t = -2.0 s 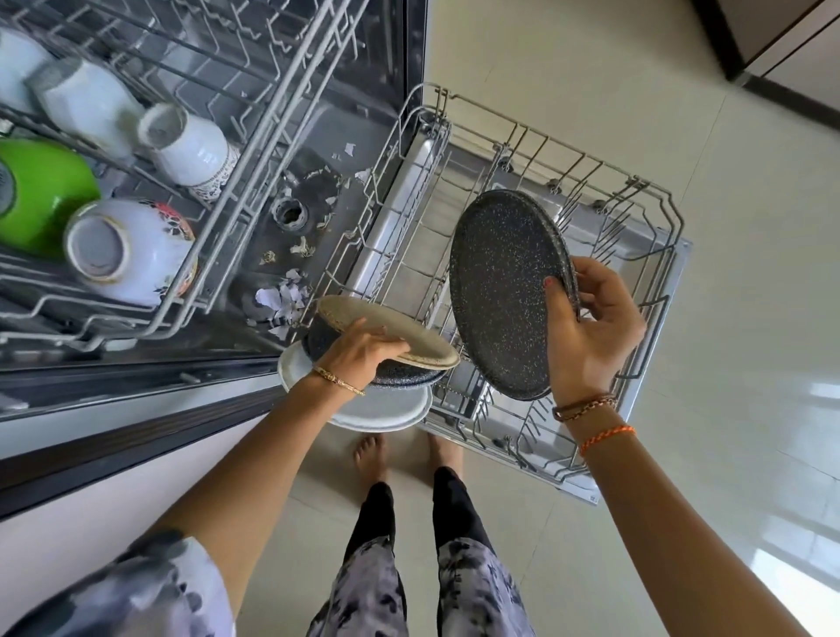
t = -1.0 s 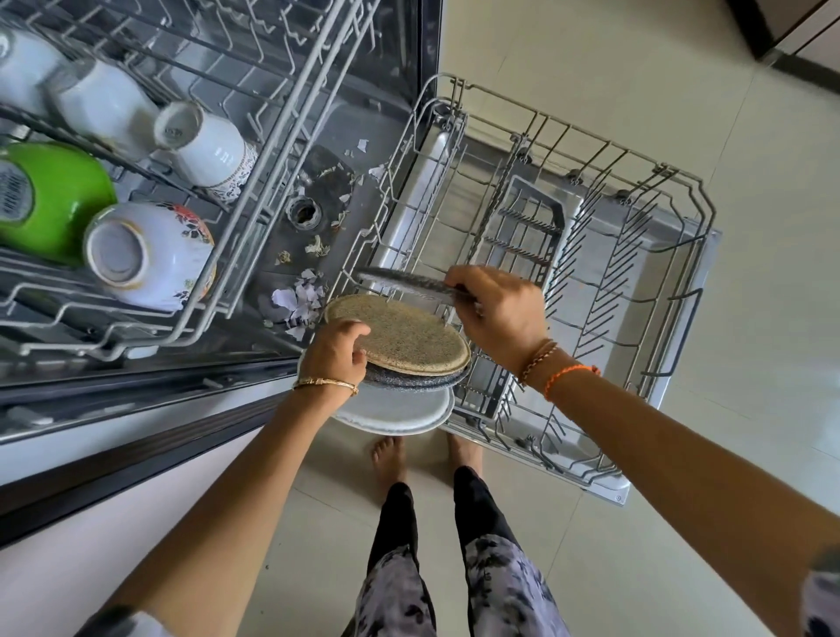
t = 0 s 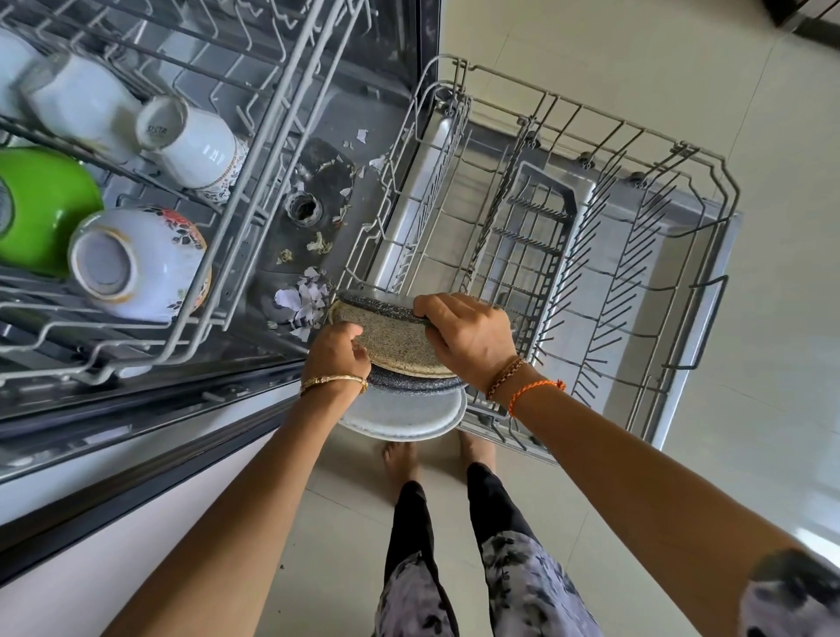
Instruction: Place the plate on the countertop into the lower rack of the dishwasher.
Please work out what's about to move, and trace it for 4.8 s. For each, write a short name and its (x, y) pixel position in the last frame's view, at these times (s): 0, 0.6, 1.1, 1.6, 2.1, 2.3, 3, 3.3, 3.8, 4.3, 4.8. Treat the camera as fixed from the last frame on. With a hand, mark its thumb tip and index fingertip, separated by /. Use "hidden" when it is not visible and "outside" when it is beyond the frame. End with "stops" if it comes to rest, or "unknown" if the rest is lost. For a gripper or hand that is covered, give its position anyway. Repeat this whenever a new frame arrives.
dark grey speckled plate: (388, 305) (389, 296) (383, 293) (386, 295) (402, 301) (400, 304) (410, 312) (405, 312) (398, 305) (385, 306) (403, 326)
left hand: (357, 342)/(355, 321) (354, 340)/(353, 321) (346, 344)/(334, 292) (341, 336)/(356, 280) (358, 339)/(381, 289) (346, 349)/(375, 297) (354, 360)/(389, 305) (351, 356)/(385, 301) (344, 347)/(376, 292) (336, 326)/(331, 280) (374, 374)/(388, 344)
right hand: (427, 307)/(418, 296) (423, 311)/(407, 292) (421, 299)/(390, 267) (433, 307)/(400, 278) (455, 338)/(425, 300) (452, 334)/(417, 300) (462, 328)/(432, 311) (457, 332)/(424, 311) (443, 337)/(415, 307) (411, 312)/(380, 287) (457, 348)/(431, 315)

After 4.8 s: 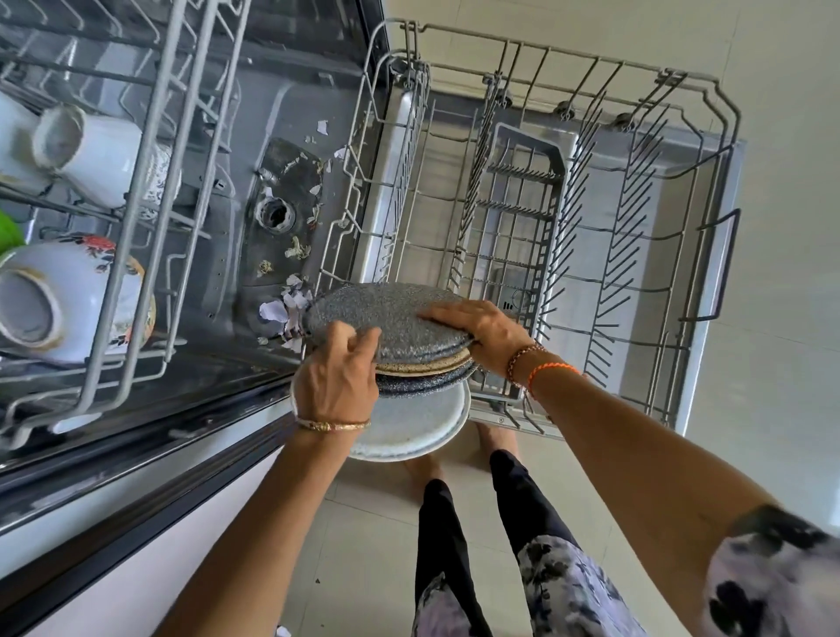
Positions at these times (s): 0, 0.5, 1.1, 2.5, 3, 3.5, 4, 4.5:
dark grey speckled plate: (388, 322) (428, 329) (416, 321) (411, 319) (404, 312) (395, 316) (393, 324) (393, 324)
left hand: (364, 378)/(373, 344) (370, 337)/(388, 324) (370, 344)/(373, 316) (364, 328)/(363, 314) (347, 326)/(350, 288) (347, 340)/(360, 305) (369, 396)/(402, 362) unknown
right hand: (452, 336)/(418, 305) (485, 355)/(464, 333) (462, 325)/(445, 307) (456, 333)/(442, 313) (431, 322)/(420, 306) (422, 323)/(432, 316) (507, 311)/(523, 338) unknown

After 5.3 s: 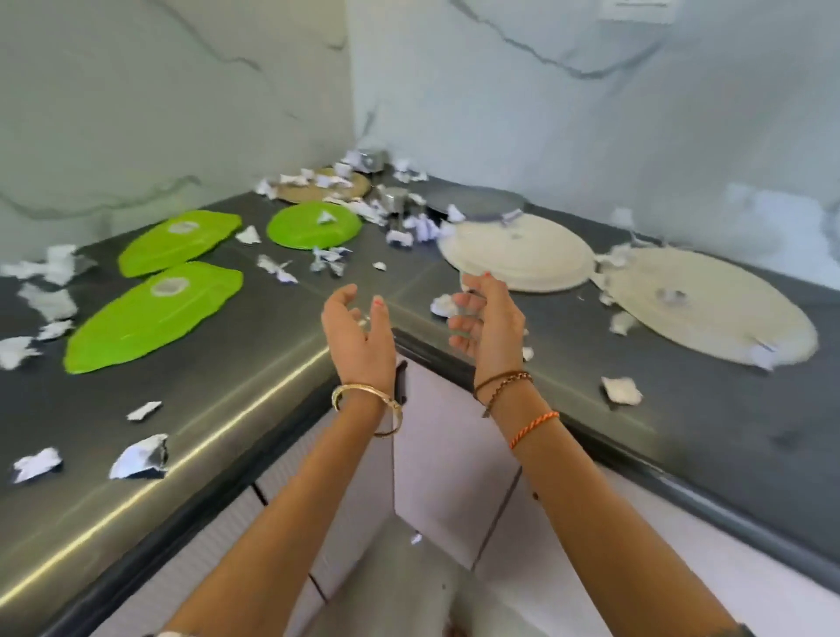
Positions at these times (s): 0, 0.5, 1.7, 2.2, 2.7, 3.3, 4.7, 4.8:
tan speckled plate: (319, 187) (319, 187) (326, 182) (308, 127) (314, 73) (375, 148) (451, 113) (479, 123)
dark grey speckled plate: (472, 202) (472, 202) (472, 202) (472, 202) (472, 202) (474, 208) (620, 83) (660, 85)
left hand: (372, 299)/(354, 286) (275, 239)/(268, 246) (293, 186)/(289, 179) (285, 136)/(291, 138) (284, 93)/(284, 96) (354, 144)/(355, 139) (425, 123)/(417, 113) (446, 129)/(441, 118)
right hand: (474, 279)/(457, 282) (381, 204)/(370, 219) (357, 171)/(364, 181) (383, 156)/(379, 162) (456, 173)/(456, 181) (504, 193)/(517, 205) (636, 142)/(662, 136) (674, 151)/(696, 146)

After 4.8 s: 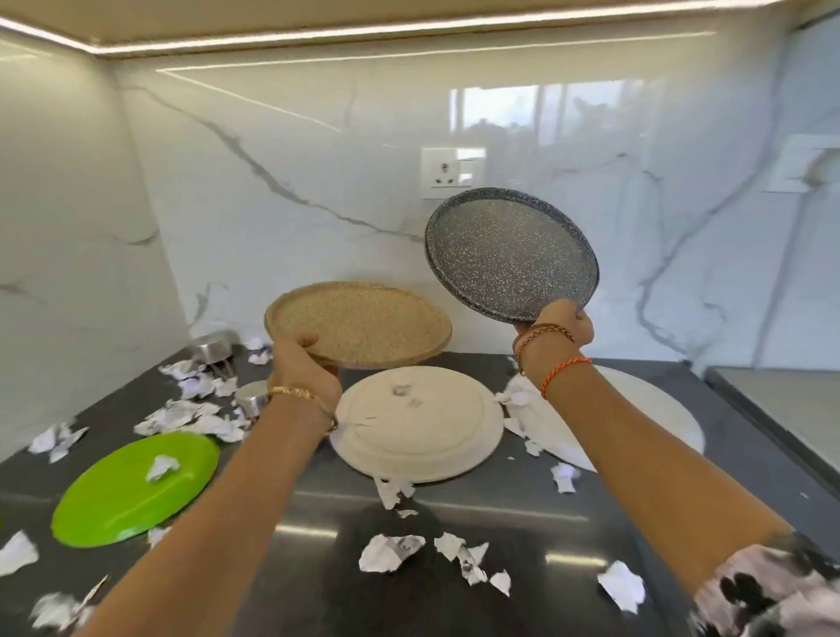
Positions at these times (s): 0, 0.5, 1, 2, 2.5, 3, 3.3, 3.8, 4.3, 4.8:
tan speckled plate: (358, 324) (630, 462) hidden outside outside outside outside outside outside outside
dark grey speckled plate: (512, 256) outside hidden outside outside outside outside outside outside outside
left hand: (322, 341)/(315, 335) (552, 444)/(546, 414) outside outside outside outside outside outside outside outside
right hand: (552, 313)/(563, 302) outside unknown

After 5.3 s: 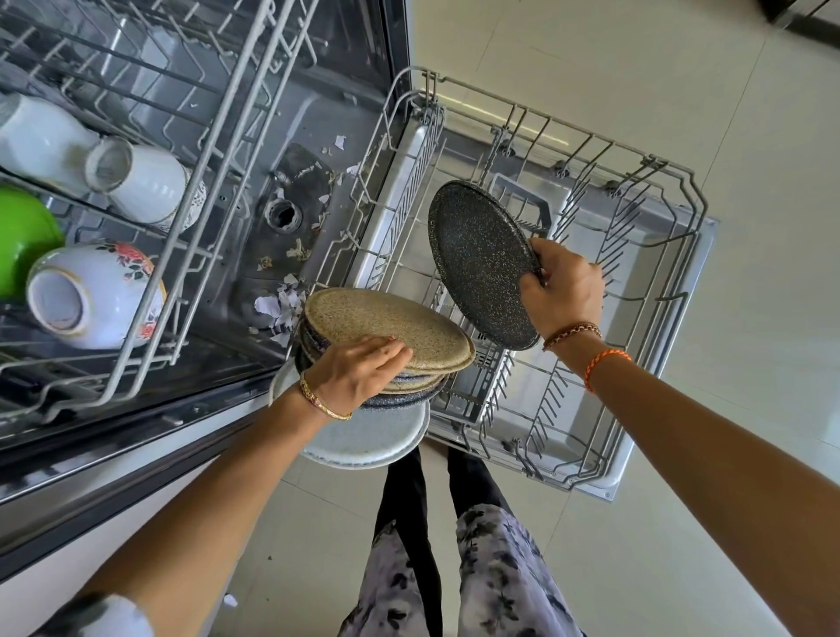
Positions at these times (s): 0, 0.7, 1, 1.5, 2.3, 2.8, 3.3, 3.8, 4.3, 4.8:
tan speckled plate: (390, 331) (387, 340) (384, 332) (387, 336) (382, 319) (379, 322) (378, 352) stops
dark grey speckled plate: (487, 265) (483, 254) (478, 254) (476, 265) (467, 256) (387, 288) (399, 317) (392, 323) (386, 317) (381, 308)
left hand: (396, 353)/(411, 348) (390, 363)/(409, 357) (391, 356)/(405, 348) (393, 360)/(405, 357) (374, 341)/(393, 327) (374, 356)/(376, 315) (346, 297)/(340, 303) (344, 309)/(330, 296) (341, 304)/(330, 282) (345, 288)/(311, 284)
right hand: (538, 272)/(521, 253) (531, 266)/(515, 243) (525, 265)/(511, 240) (523, 273)/(509, 247) (515, 261)/(498, 239) (438, 296)/(418, 288) (438, 343)/(416, 331) (413, 348)/(396, 336) (402, 356)/(388, 343) (407, 334)/(391, 315)

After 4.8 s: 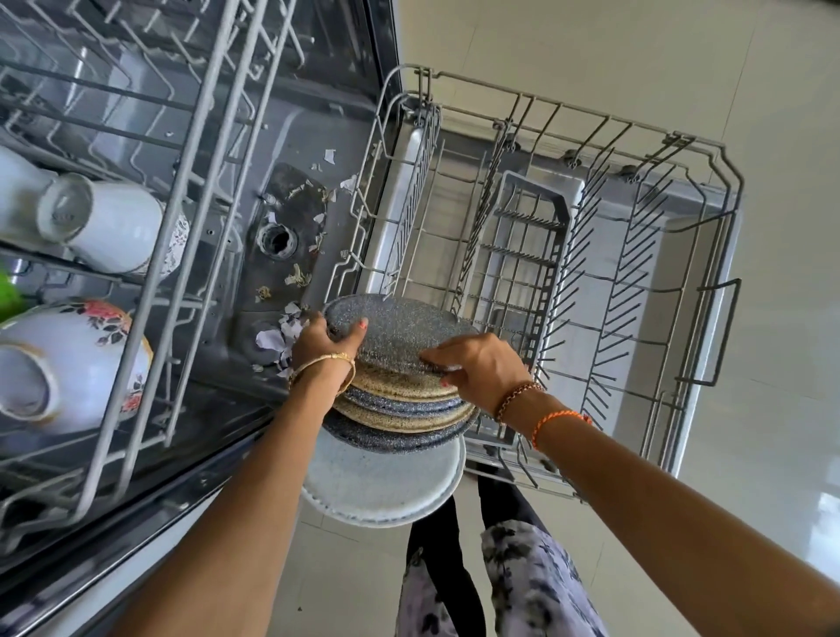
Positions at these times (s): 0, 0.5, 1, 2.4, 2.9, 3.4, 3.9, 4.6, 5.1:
left hand: (358, 315)/(317, 315) (334, 378)/(340, 362) unknown
right hand: (433, 361)/(412, 340) (484, 360)/(485, 372) unknown

